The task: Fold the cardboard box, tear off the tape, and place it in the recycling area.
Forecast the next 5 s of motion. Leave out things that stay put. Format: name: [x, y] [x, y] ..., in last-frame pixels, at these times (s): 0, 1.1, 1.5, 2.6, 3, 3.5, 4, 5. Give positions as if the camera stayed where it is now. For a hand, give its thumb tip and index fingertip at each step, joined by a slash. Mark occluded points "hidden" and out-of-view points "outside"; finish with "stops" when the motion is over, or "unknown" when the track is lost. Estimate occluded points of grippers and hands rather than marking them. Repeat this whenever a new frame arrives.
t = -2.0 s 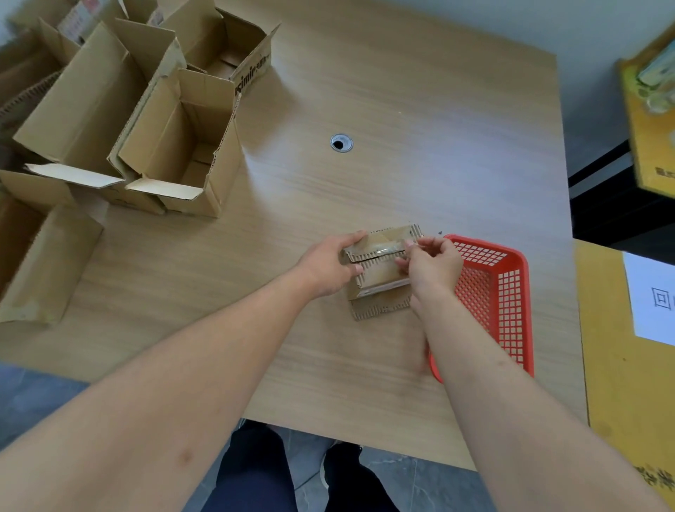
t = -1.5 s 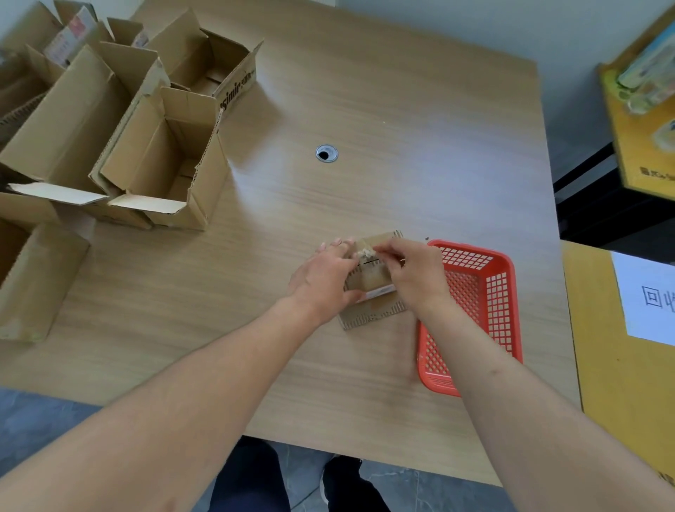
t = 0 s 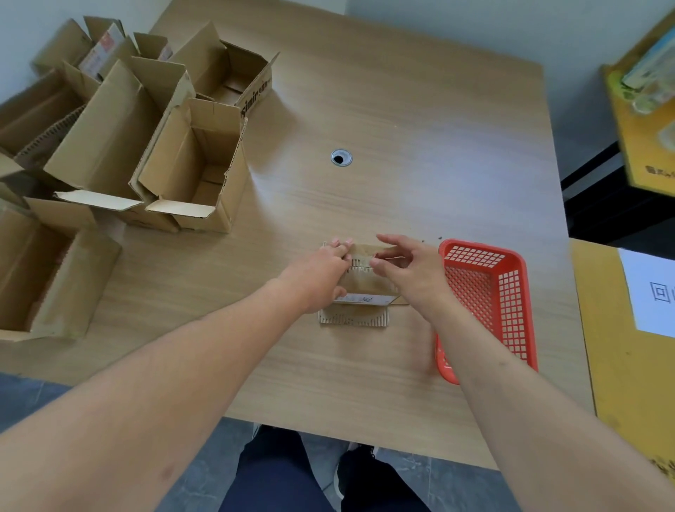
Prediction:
crumpled scrap of clear tape: [364, 262] [379, 258] [369, 264] [381, 259] [383, 262] [378, 265] [407, 264] [397, 274]
left hand: [344, 287]/[349, 250] [346, 286]/[349, 250] [346, 288]/[349, 252] [348, 279]/[348, 252] [349, 280]/[348, 252] [349, 281]/[349, 252] [350, 283]/[350, 253] [367, 292]/[382, 256]
right hand: [372, 264]/[376, 242] [395, 245]/[394, 250] [369, 264]/[375, 262] [386, 253]/[388, 258] [374, 272]/[385, 255] [382, 263]/[378, 255] [410, 267]/[411, 258] [394, 275]/[400, 273]

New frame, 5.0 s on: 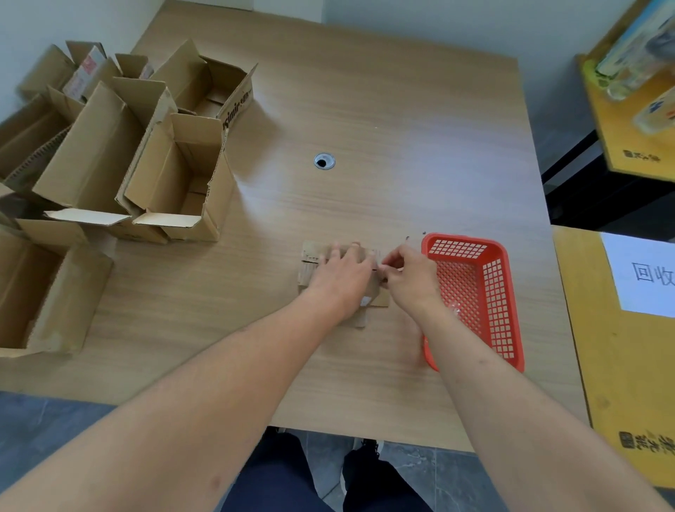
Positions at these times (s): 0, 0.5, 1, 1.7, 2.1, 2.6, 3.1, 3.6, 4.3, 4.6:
small cardboard box with serrated flaps and white label: [340, 283] [337, 283] [342, 280] [342, 280] [340, 281] [349, 283] [368, 283] [377, 281] [356, 280] [355, 276]
crumpled scrap of clear tape: [380, 269] [373, 275] [370, 273] [370, 270] [381, 276] [414, 270] [444, 291] [456, 302] stops
left hand: [353, 289]/[366, 254] [365, 290]/[373, 260] [364, 290]/[372, 261] [364, 288]/[371, 259] [364, 289]/[372, 260] [372, 288]/[381, 260] [393, 287]/[398, 259] [397, 290]/[380, 254] [320, 293]/[321, 284] [325, 299]/[343, 265]
right hand: [378, 271]/[383, 269] [383, 277]/[390, 275] [383, 278]/[385, 267] [385, 276]/[380, 265] [394, 278]/[387, 272] [425, 275]/[425, 261] [457, 285]/[456, 284] [402, 281]/[405, 268] [384, 268]/[386, 290] [370, 286]/[380, 240]

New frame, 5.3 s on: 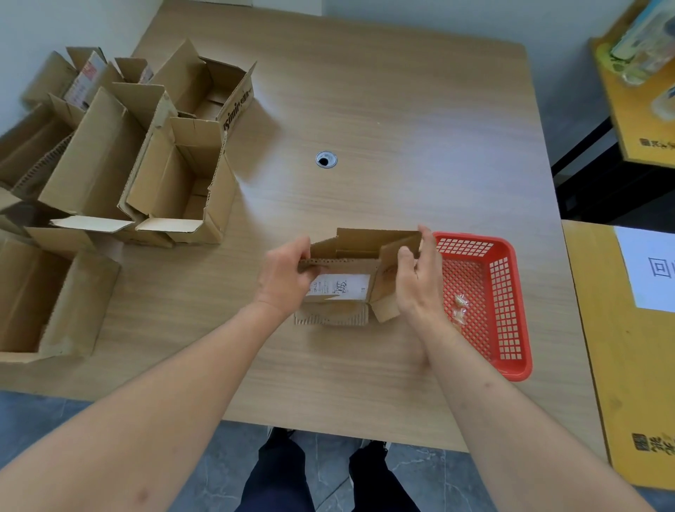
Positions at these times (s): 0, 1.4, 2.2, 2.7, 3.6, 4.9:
small cardboard box with serrated flaps and white label: [359, 278] [333, 280] [328, 295] [334, 337] outside outside
left hand: [319, 271]/[302, 267] [314, 297]/[296, 262] [307, 315]/[286, 269] [308, 329]/[289, 250] outside outside
right hand: [403, 248]/[421, 226] [349, 296]/[360, 264] [355, 320]/[377, 275] [373, 359]/[440, 302] outside outside

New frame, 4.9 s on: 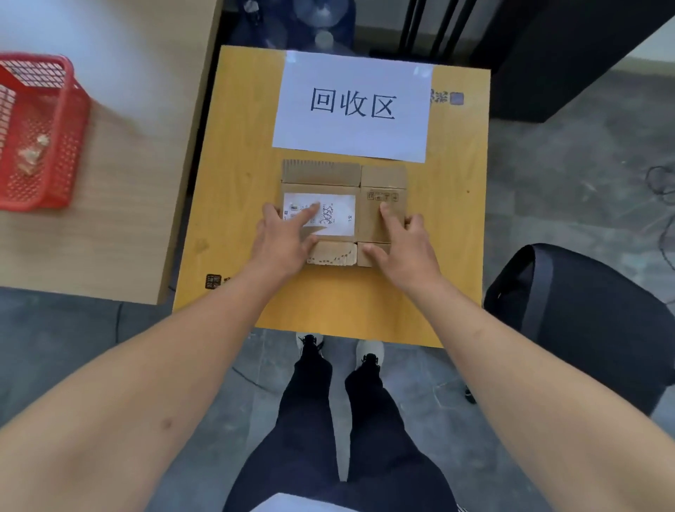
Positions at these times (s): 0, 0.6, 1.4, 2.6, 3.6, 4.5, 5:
small cardboard box with serrated flaps and white label: [344, 213] [345, 206] [305, 260] hidden hidden hidden hidden
left hand: [314, 233]/[314, 203] [314, 221]/[317, 199] outside outside outside outside outside
right hand: [367, 242]/[387, 201] [363, 236]/[368, 211] [15, 126]/[27, 77] outside outside outside outside

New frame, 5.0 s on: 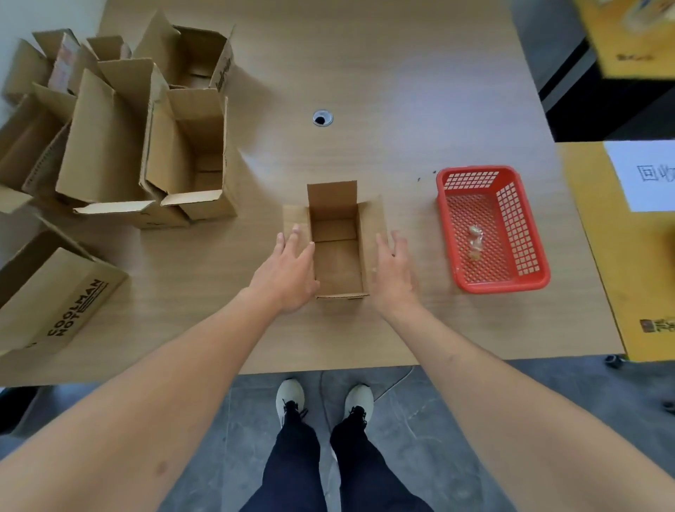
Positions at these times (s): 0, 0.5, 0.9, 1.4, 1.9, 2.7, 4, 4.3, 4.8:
brown cardboard box with clear tape and barcode label: [336, 245] [339, 258] [323, 228] [319, 253] stops
left hand: [319, 280]/[311, 238] [331, 315]/[316, 243] [276, 224]/[279, 201] [317, 272]/[326, 251] [338, 267]/[346, 237] [350, 257]/[344, 227] [348, 260]/[344, 229] [346, 261]/[344, 229] [343, 265]/[344, 234]
right hand: [379, 280]/[382, 236] [341, 335]/[342, 293] [318, 271]/[320, 261] [377, 274]/[378, 280] [362, 272]/[352, 268] [358, 266]/[364, 264] [358, 285]/[360, 274] [373, 268]/[370, 269] [380, 245]/[377, 244]

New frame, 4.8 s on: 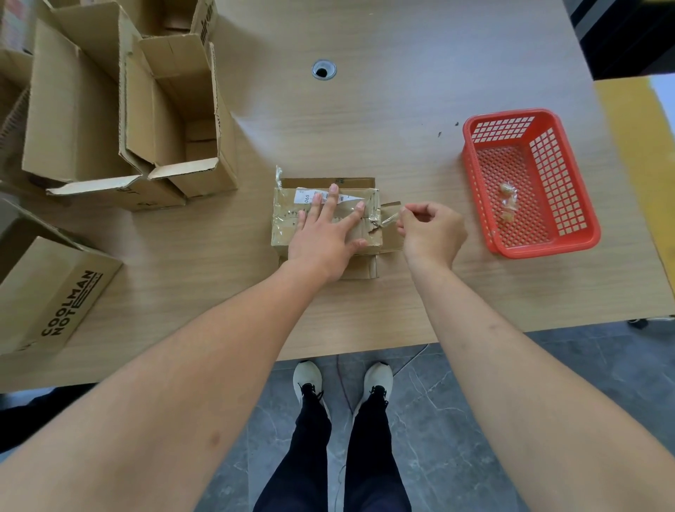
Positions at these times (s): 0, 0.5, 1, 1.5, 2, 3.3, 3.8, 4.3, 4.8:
brown cardboard box with clear tape and barcode label: [328, 223] [325, 225] [326, 224] [331, 221] [332, 219] [328, 220] [328, 218] [333, 220] [390, 210]
strip of clear packing tape: [388, 221] [372, 242] [390, 223] [378, 202] [378, 204] [382, 200] [385, 198] [402, 178] [506, 155]
left hand: [363, 236]/[360, 200] [362, 238]/[361, 202] [369, 230]/[365, 211] [372, 230]/[362, 208] [371, 230]/[363, 206] [368, 232]/[363, 209] [368, 233]/[362, 210] [374, 230]/[366, 204] [429, 219]/[420, 189]
right hand: [404, 210]/[401, 209] [381, 250]/[377, 249] [415, 225]/[412, 226] [383, 205]/[384, 208] [370, 215]/[369, 183] [382, 204]/[386, 188] [397, 195]/[395, 184] [401, 175]/[408, 170] [519, 151]/[524, 146]

